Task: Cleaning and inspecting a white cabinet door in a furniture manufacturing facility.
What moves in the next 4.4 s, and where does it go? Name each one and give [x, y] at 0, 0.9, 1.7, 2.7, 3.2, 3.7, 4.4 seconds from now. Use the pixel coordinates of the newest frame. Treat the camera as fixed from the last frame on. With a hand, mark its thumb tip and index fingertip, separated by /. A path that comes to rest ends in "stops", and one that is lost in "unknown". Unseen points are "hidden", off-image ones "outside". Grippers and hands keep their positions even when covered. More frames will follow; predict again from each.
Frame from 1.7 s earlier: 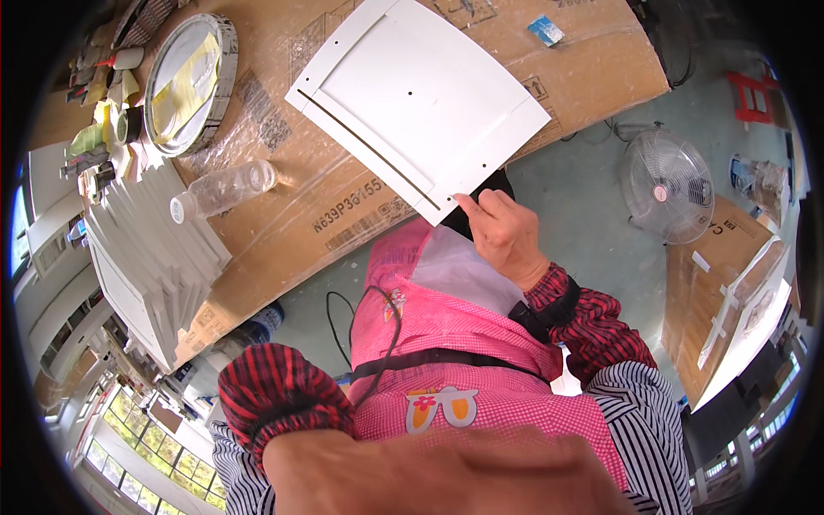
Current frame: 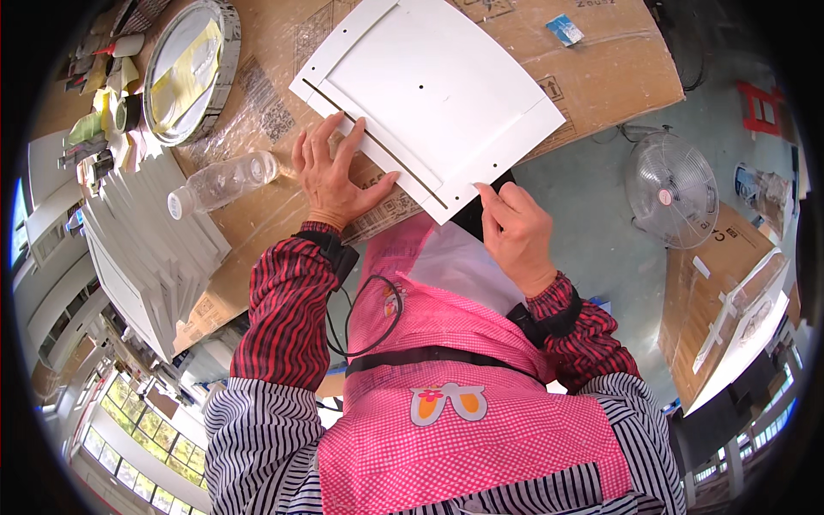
small scraper blade with black handle: [478, 187] [485, 183] [475, 177] [478, 183] [477, 184] [534, 137] [505, 156]
right hand: [493, 204]/[483, 184] [495, 204]/[487, 185] [488, 196]/[478, 176] [489, 201]/[478, 182] [490, 202]/[479, 183] [540, 152]/[534, 138] [517, 166]/[507, 156]

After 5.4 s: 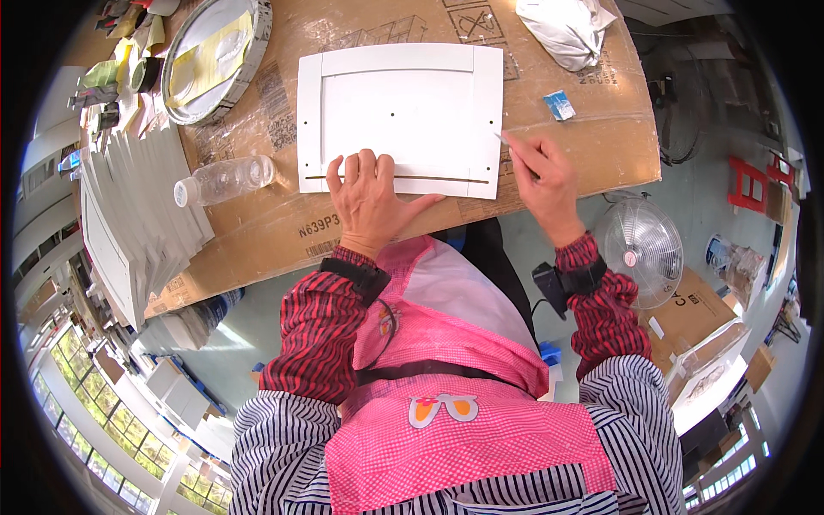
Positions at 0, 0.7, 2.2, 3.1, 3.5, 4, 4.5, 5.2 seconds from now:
small scraper blade with black handle: [503, 139] [485, 170] [496, 179] [493, 186] [494, 181] [490, 194] [479, 188] [481, 181]
right hand: [515, 155]/[508, 135] [507, 185]/[487, 168] [513, 194]/[500, 175] [513, 203]/[494, 184] [514, 197]/[497, 177] [509, 209]/[491, 192] [498, 202]/[481, 185] [502, 200]/[482, 177]

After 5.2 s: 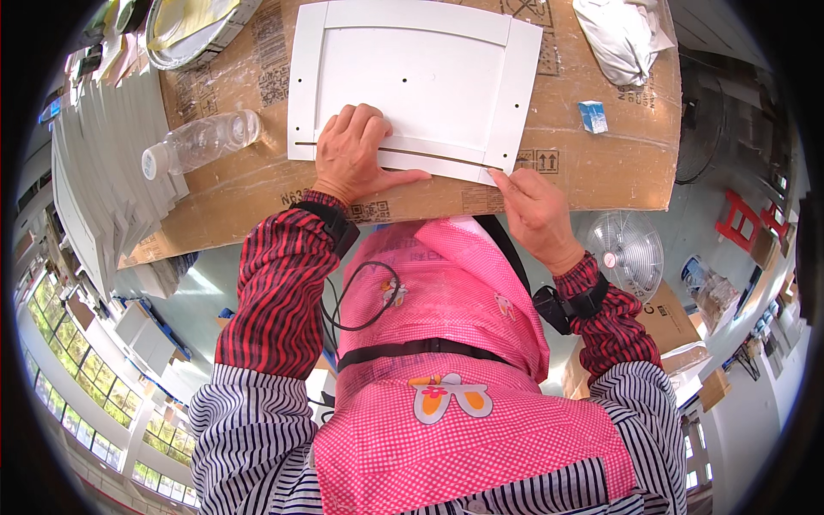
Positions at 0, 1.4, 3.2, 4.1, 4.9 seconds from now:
small scraper blade with black handle: [492, 173] [483, 192] [489, 185] [490, 171] [496, 162]
right hand: [509, 196]/[494, 170] [503, 211]/[486, 187] [507, 205]/[492, 182] [513, 189]/[495, 166] [515, 186]/[498, 163]

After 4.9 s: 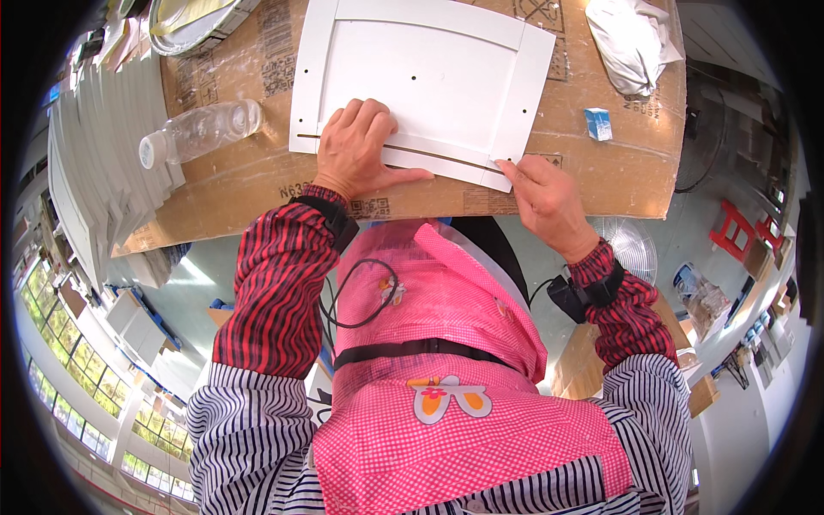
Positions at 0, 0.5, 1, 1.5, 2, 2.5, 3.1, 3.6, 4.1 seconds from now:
white cabinet door: [413, 79] [412, 80] [412, 79] [411, 77] [408, 71] [438, 90] [436, 90] [441, 88] [444, 88]
small scraper blade with black handle: [500, 164] [497, 173] [495, 171] [502, 158] [539, 173] [542, 141] [521, 133] [534, 132] [436, 156]
left hand: [425, 173]/[386, 132] [426, 172]/[387, 133] [425, 173]/[386, 133] [425, 170]/[386, 130] [435, 160]/[393, 125] [390, 142]/[358, 156] [361, 175]/[345, 192] [365, 171]/[350, 187] [370, 171]/[353, 186]
right hand: [518, 188]/[502, 164] [516, 191]/[500, 168] [513, 193]/[499, 171] [520, 180]/[505, 156] [535, 177]/[533, 158] [540, 142]/[538, 123] [523, 145]/[517, 125] [535, 148]/[532, 133] [441, 173]/[433, 154]

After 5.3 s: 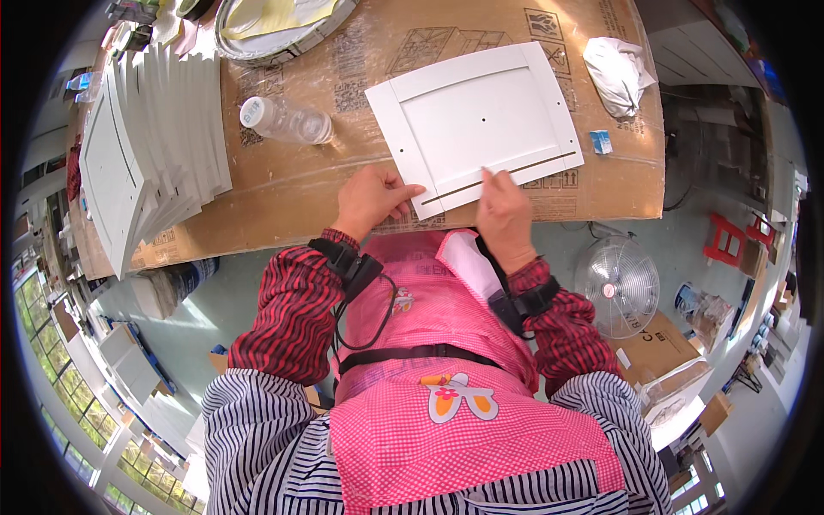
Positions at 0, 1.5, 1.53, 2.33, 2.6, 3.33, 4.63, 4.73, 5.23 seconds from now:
white cabinet door: [484, 120] [478, 121] [478, 121] [483, 115] [484, 115] [484, 117] [434, 85] [445, 38] [461, 141]
small scraper blade with black handle: [485, 174] [500, 168] [527, 159] [440, 197] [521, 174] [495, 163] [555, 177] [572, 178] [573, 191]
left hand: [420, 191]/[402, 203] [418, 192]/[400, 205] [418, 191]/[400, 204] [421, 186]/[403, 198] [422, 183]/[403, 198] [420, 187]/[402, 200] [345, 85]/[358, 87] [410, 105]/[388, 70] [439, 235]/[458, 204]
right hand: [486, 188]/[483, 172] [506, 177]/[499, 166] [522, 172]/[516, 161] [458, 206]/[451, 188] [519, 184]/[517, 170] [501, 176]/[494, 162] [561, 160]/[557, 158] [578, 161]/[575, 157] [579, 179]/[580, 174]

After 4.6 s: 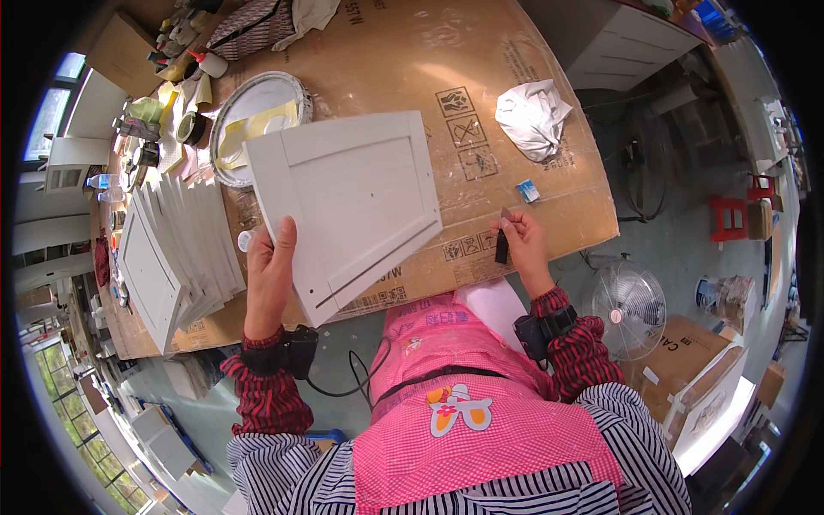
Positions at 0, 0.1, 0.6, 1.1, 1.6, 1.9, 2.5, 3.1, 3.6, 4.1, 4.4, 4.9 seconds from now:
white cabinet door: [354, 206] [339, 179] [411, 231] stops
small scraper blade with black handle: [502, 238] [518, 233] [523, 244] [462, 174] [453, 223] [454, 216] [466, 184] [460, 332] [443, 307] [378, 217] [372, 225] [378, 197]
left hand: [293, 224]/[306, 219] [323, 236]/[312, 211] [410, 312]/[418, 283] [382, 256]/[369, 238] [380, 255]/[374, 234] [379, 255]/[375, 233] [375, 258]/[375, 236] [376, 255]/[376, 232] [380, 257]/[379, 233] [385, 254]/[382, 230] stops
right hand: [503, 222]/[501, 220] [519, 216]/[518, 213] [525, 233]/[526, 227] [470, 177]/[466, 170] [467, 223]/[456, 218] [465, 218]/[456, 213] [473, 191]/[467, 186] [476, 321]/[460, 317] [453, 294]/[440, 293] [386, 211]/[378, 207] [385, 219]/[375, 214] [391, 205]/[380, 201]

